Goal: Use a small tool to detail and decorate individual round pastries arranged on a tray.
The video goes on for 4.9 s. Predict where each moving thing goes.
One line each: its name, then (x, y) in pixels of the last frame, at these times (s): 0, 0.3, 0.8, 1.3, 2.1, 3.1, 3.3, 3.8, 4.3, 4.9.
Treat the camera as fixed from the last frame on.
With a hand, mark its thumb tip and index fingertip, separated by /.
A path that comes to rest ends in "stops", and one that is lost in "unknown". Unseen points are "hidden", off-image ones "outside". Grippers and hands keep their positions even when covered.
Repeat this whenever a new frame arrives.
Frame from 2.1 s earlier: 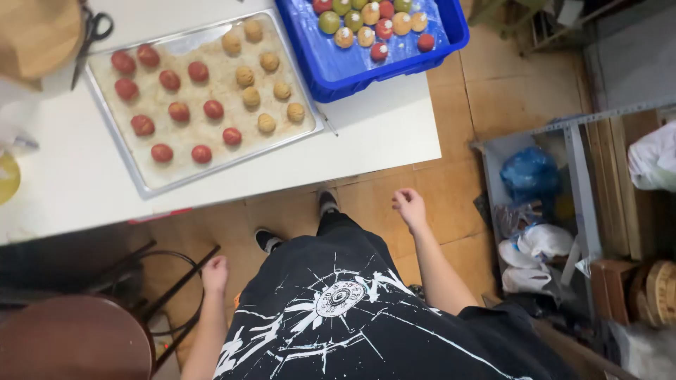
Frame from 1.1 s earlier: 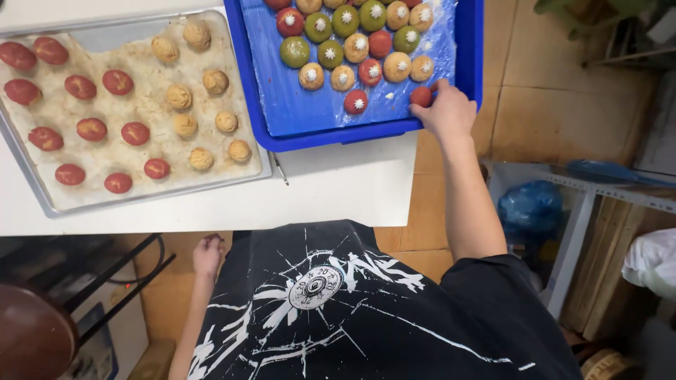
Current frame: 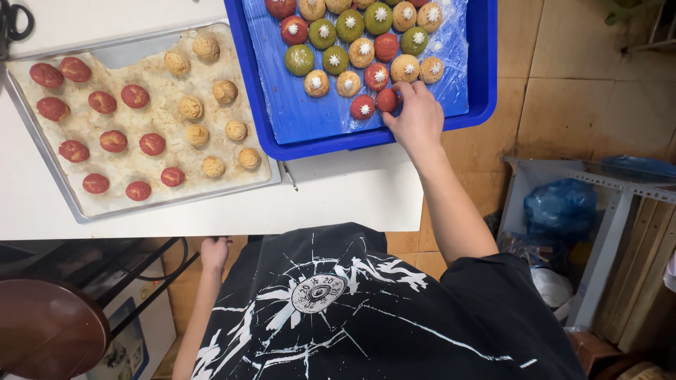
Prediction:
red cream-filled pastry: (388, 100) (385, 102) (123, 161) stops
thin wooden-handled brush: (288, 174) (288, 174) (288, 174) (288, 175) (288, 176) outside outside outside outside outside
red round pastry: (138, 191) (138, 191) (138, 191) (138, 191) (98, 208) (4, 239) outside (14, 271) (18, 272) (6, 276)
left hand: (226, 230)/(225, 231) (226, 228)/(228, 230) (202, 227)/(203, 227) (136, 211)/(133, 192) (137, 179)/(156, 178) (67, 189)/(101, 202) (67, 207)/(100, 215) (79, 223)/(108, 238) (82, 224)/(111, 240) (79, 235)/(110, 240)
right hand: (385, 115)/(395, 90) (387, 117)/(397, 92) (314, 170)/(317, 170) (255, 194)/(264, 178) (322, 177)/(329, 160) (147, 280)/(137, 291) (131, 264)/(141, 262) (82, 273)/(106, 270) (93, 260)/(115, 267) (78, 261)/(97, 272)

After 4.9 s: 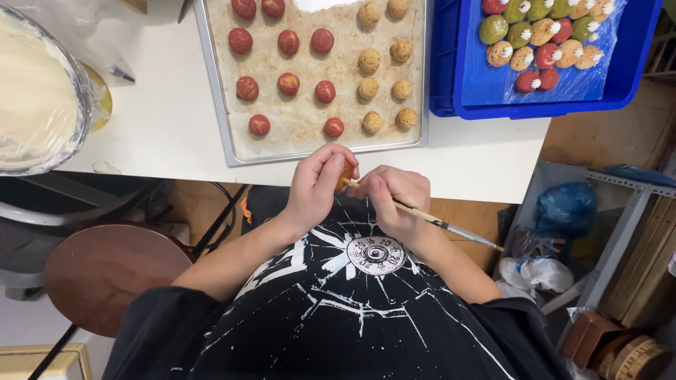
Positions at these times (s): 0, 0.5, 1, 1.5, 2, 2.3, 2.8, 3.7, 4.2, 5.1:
thin wooden-handled brush: (423, 214) (423, 215) (412, 226) (409, 219) (440, 218) (422, 226) (425, 216) (451, 202) (431, 196) (415, 203)
red round pastry: (343, 175) (342, 173) (341, 179) (341, 179) (334, 178) (342, 180) (343, 179) (333, 157) (341, 156) (344, 163)
left hand: (340, 156)/(353, 166) (337, 155)/(352, 163) (334, 157)/(351, 169) (334, 153)/(351, 168) (331, 149)/(347, 169) (339, 153)/(356, 171) (336, 157)/(353, 169) (323, 149)/(344, 137) (343, 156)/(357, 147) (336, 144)/(353, 152)
right hand: (372, 173)/(364, 188) (373, 176)/(365, 188) (362, 181)/(363, 194) (355, 179)/(359, 188) (397, 185)/(387, 201) (367, 184)/(365, 193) (367, 178)/(367, 193) (407, 167)/(395, 182) (391, 163)/(381, 176) (369, 168)/(368, 181)

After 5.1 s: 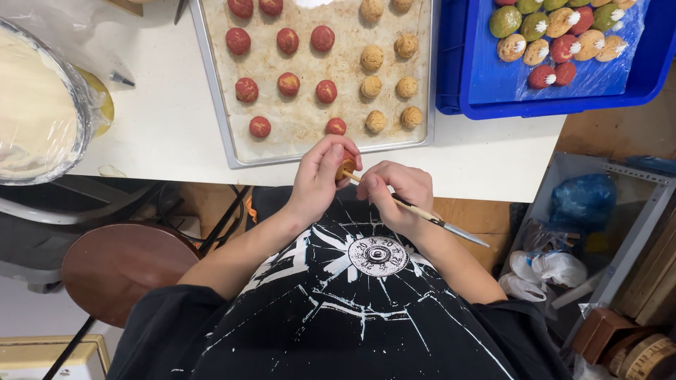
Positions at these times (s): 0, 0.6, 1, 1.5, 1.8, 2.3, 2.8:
thin wooden-handled brush: (417, 210) (413, 198) (411, 196) (405, 197) (406, 196) (416, 185) (484, 164)
red round pastry: (344, 168) (339, 159) (337, 159) (336, 159) (337, 161) (342, 144) (317, 30)
left hand: (336, 147)/(354, 155) (328, 134)/(347, 145) (327, 134)/(344, 147) (328, 135)/(344, 146) (329, 138)/(345, 148) (332, 122)/(349, 131) (337, 39)/(318, 4)
right hand: (370, 173)/(370, 186) (364, 165)/(364, 176) (360, 162)/(359, 175) (357, 161)/(354, 173) (355, 164)/(354, 174) (358, 147)/(357, 159) (441, 124)/(429, 138)

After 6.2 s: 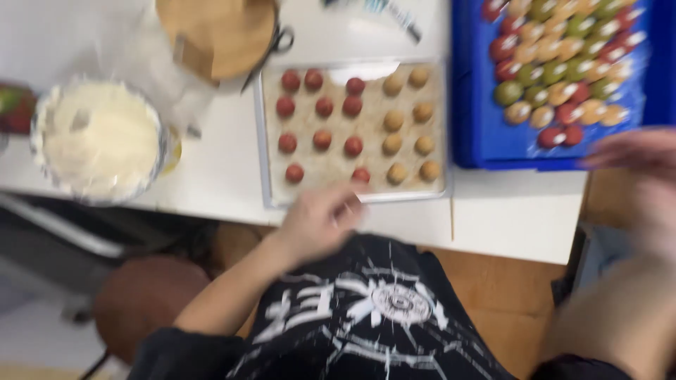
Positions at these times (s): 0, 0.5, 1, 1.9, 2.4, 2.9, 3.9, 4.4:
thin wooden-handled brush: (452, 206) (452, 206) (469, 220) (494, 218) (474, 225) (441, 227) (445, 223) (434, 254)
red round pastry: (295, 173) (285, 141) (293, 171) (365, 197) (361, 194) (366, 199) (364, 204) (360, 215)
left hand: (357, 209)/(365, 193) (310, 166)/(303, 148) (302, 179)/(298, 159) (360, 184)/(378, 184) (351, 173)/(374, 184) (363, 177)/(379, 192) (363, 187)/(373, 199) (364, 200)/(369, 215)
right hand: (589, 174)/(585, 166) (453, 211)/(466, 202) (462, 231)/(459, 213) (468, 212)/(437, 231) (498, 241)/(460, 224) (409, 211)/(404, 220) (403, 206)/(395, 219) (385, 231)/(390, 241)

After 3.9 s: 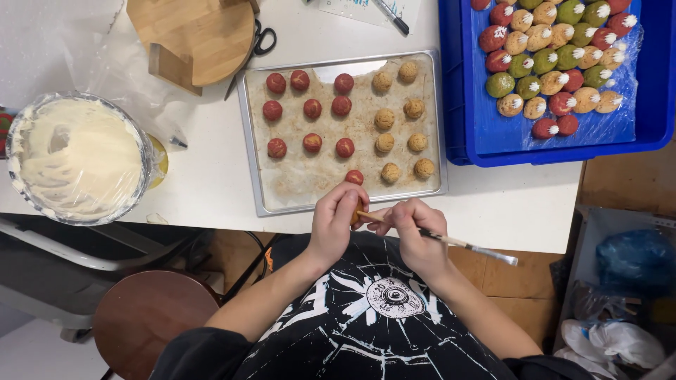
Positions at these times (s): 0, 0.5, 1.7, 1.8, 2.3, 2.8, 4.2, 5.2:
thin wooden-handled brush: (435, 236) (426, 269) (434, 238) (431, 241) (439, 243) (441, 242) (443, 253) (444, 246)
red round pastry: (356, 211) (354, 222) (358, 215) (355, 213) (360, 219) stops
left hand: (354, 192)/(365, 204) (356, 205)/(362, 220) (352, 195)/(365, 206) (351, 196)/(365, 206) (356, 200)/(368, 209) stops
right hand: (396, 211)/(389, 224) (379, 237)/(385, 246) (383, 218)/(381, 230) (383, 217)/(382, 231) (385, 220)/(385, 235) (389, 220)/(385, 233) (388, 230)/(384, 241) (388, 221)/(388, 235)

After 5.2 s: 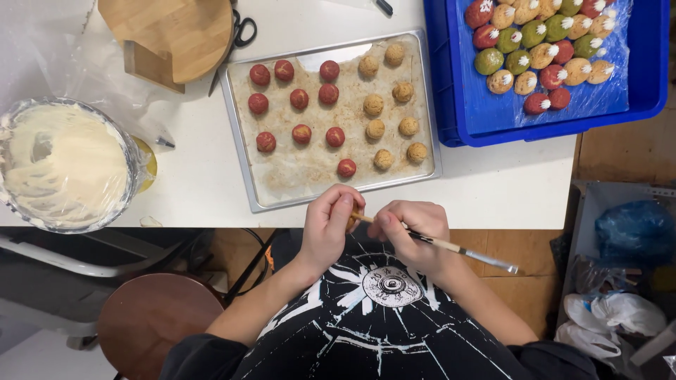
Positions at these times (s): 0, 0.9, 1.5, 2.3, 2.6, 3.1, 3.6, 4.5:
thin wooden-handled brush: (433, 241) (429, 241) (435, 248) (412, 275) (419, 243) (425, 235) (462, 221) (475, 258)
red round pastry: (352, 215) (351, 212) (355, 218) (334, 211) (290, 173) (278, 184) stops
red round pastry: (265, 141) (265, 141) (265, 141) (265, 141) (265, 141) (265, 141) (288, 163) (350, 201)
left hand: (350, 196)/(361, 206) (345, 194)/(358, 204) (349, 197)/(361, 207) (333, 185)/(351, 201) (298, 171)/(299, 167) (283, 167)/(265, 151) (277, 150)/(294, 146) (344, 182)/(362, 186)
right hand: (381, 213)/(382, 227) (375, 215)/(378, 228) (376, 225)/(380, 234) (365, 251)/(336, 218) (376, 230)/(358, 218) (387, 220)/(375, 209) (416, 200)/(414, 192) (407, 220)/(395, 222)

